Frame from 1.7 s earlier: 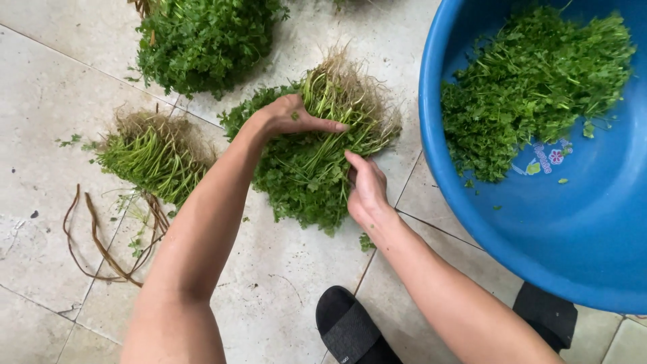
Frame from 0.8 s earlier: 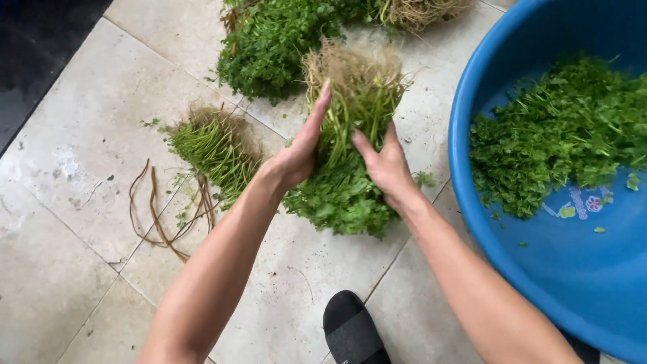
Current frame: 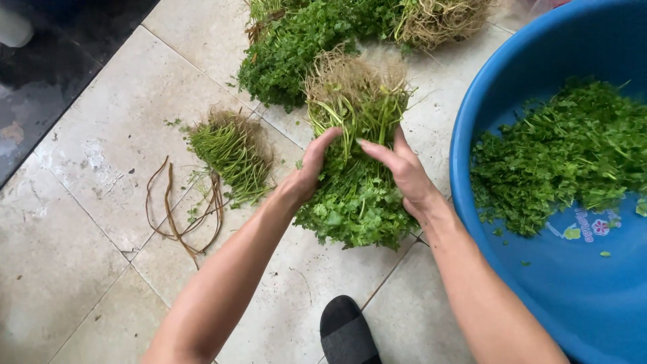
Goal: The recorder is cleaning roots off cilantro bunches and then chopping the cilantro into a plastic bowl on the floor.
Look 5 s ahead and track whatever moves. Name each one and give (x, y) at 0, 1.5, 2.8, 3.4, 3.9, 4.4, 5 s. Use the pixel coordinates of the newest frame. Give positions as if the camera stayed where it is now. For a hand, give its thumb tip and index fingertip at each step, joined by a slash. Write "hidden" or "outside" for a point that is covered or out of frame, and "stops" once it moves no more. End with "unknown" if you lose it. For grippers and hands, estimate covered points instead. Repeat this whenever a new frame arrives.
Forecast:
large cilantro bunch: (356, 150) (359, 155) (365, 157) (367, 154) (353, 154) (333, 145) (332, 134)
left hand: (337, 131)/(347, 135) (342, 135)/(361, 139) (353, 140)/(360, 133) (358, 166)/(366, 157) (365, 157)/(380, 151) (340, 135)/(362, 125) (341, 133)/(351, 116)
right hand: (368, 148)/(380, 113) (372, 135)/(392, 114) (368, 147)/(384, 116) (373, 137)/(386, 106) (394, 101)/(376, 97) (312, 119)/(363, 66) (306, 149)/(315, 133)

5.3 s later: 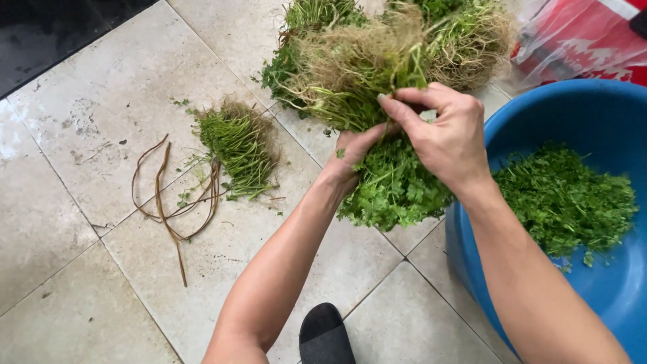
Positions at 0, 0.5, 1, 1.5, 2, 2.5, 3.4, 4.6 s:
large cilantro bunch: (376, 123) (377, 137) (378, 136) (387, 149) (374, 153) (406, 152) (403, 169) (375, 201)
left hand: (391, 124)/(397, 114) (378, 117)/(406, 122) (376, 134)/(394, 133) (390, 140)/(401, 139) (384, 144)/(399, 139) (412, 151)/(416, 155) (416, 187)/(389, 168) (388, 203)/(385, 190)
right hand: (389, 105)/(396, 96) (378, 93)/(386, 80) (460, 77)/(448, 51) (410, 124)/(407, 101) (428, 123)/(412, 102) (400, 150)/(449, 91) (395, 149)/(390, 140) (354, 173)/(347, 158)

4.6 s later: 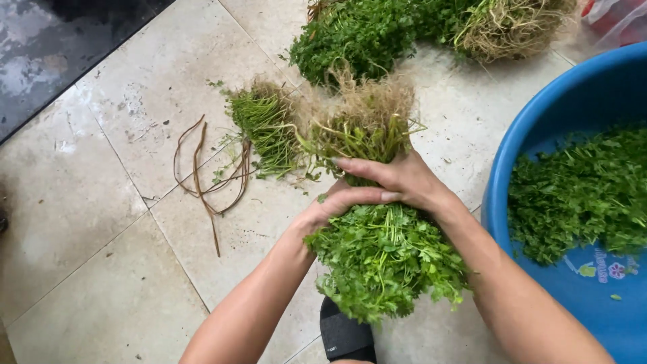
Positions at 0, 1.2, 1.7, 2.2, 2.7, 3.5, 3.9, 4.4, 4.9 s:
large cilantro bunch: (376, 197) (338, 186) (264, 155) (245, 122) (252, 138) (251, 140) (246, 139) (251, 141) (252, 145)
left hand: (389, 202)/(393, 185) (340, 191)/(350, 190) (277, 157)/(286, 160) (252, 124)/(234, 125) (259, 137)/(244, 130) (256, 137)/(243, 130) (253, 138)/(238, 132) (256, 140)/(242, 140) (259, 141)/(241, 139)
right hand: (350, 168)/(349, 150) (416, 160)/(417, 140) unknown

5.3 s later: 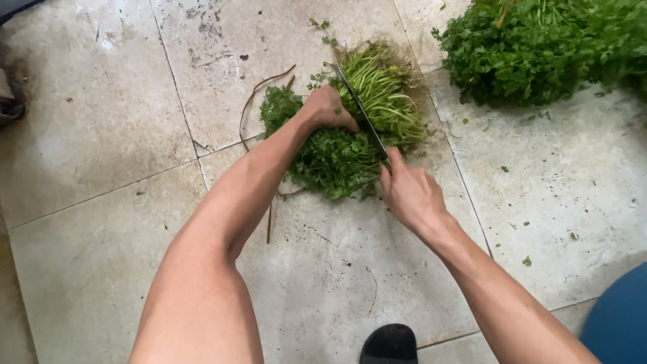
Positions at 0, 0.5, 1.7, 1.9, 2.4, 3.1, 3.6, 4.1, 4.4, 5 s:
large cilantro bunch: (334, 142) (306, 151) outside outside outside outside outside outside outside outside
left hand: (354, 128)/(331, 120) (326, 139)/(295, 108) outside outside outside outside outside outside outside outside
right hand: (381, 162)/(386, 148) (390, 164)/(395, 136) outside outside outside outside outside outside outside outside

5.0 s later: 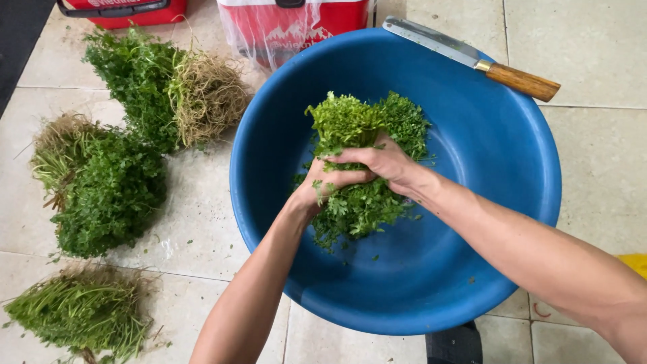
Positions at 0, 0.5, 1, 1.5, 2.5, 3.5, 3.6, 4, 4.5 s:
large cilantro bunch: (354, 164) (342, 176) (343, 174) (345, 166) (334, 166) (328, 168) (326, 168) (338, 170) (375, 135)
left hand: (372, 182)/(375, 157) (338, 177)/(343, 174) (346, 181)/(349, 180) (340, 185)/(342, 187) (352, 171)/(347, 147) (342, 166)/(337, 144) (341, 167)/(337, 145) (344, 174)/(344, 153) (390, 143)/(387, 126)
right hand: (336, 156)/(328, 145) (325, 162)/(314, 151) (331, 159)/(324, 155) (352, 178)/(337, 147) (365, 129)/(361, 123) (374, 113)/(373, 108) (380, 107)/(375, 102) (380, 102)/(372, 94) outside

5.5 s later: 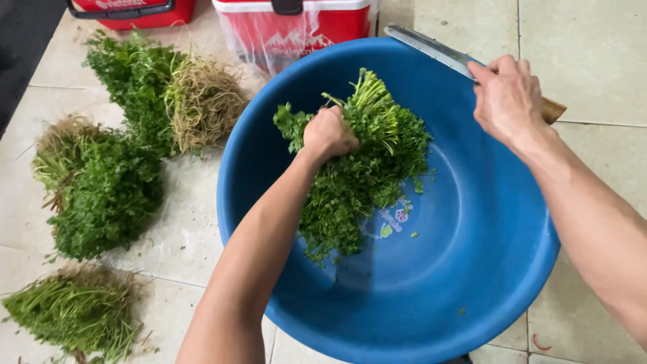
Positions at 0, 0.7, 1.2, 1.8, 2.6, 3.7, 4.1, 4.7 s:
large cilantro bunch: (354, 136) (383, 131) (366, 139) (389, 159) (346, 178) (352, 157) (382, 137) (377, 144)
knife with wooden handle: (473, 71) (448, 71) (388, 74) (212, 65) (290, 144) (319, 73) (439, 122) (409, 149)
left hand: (357, 142)/(341, 125) (372, 128)/(374, 117) (362, 133)/(362, 124) (386, 151)/(387, 139) (351, 166)/(353, 158) (344, 164)/(338, 155) (380, 140)/(374, 132) (378, 151)/(371, 143)
right hand: (481, 92)/(474, 65) (430, 102)/(434, 99) (391, 108)/(396, 103) (187, 79)/(196, 69) (322, 162)/(326, 151) (318, 108)/(331, 101) (436, 161)/(445, 134) (417, 173)/(419, 155)

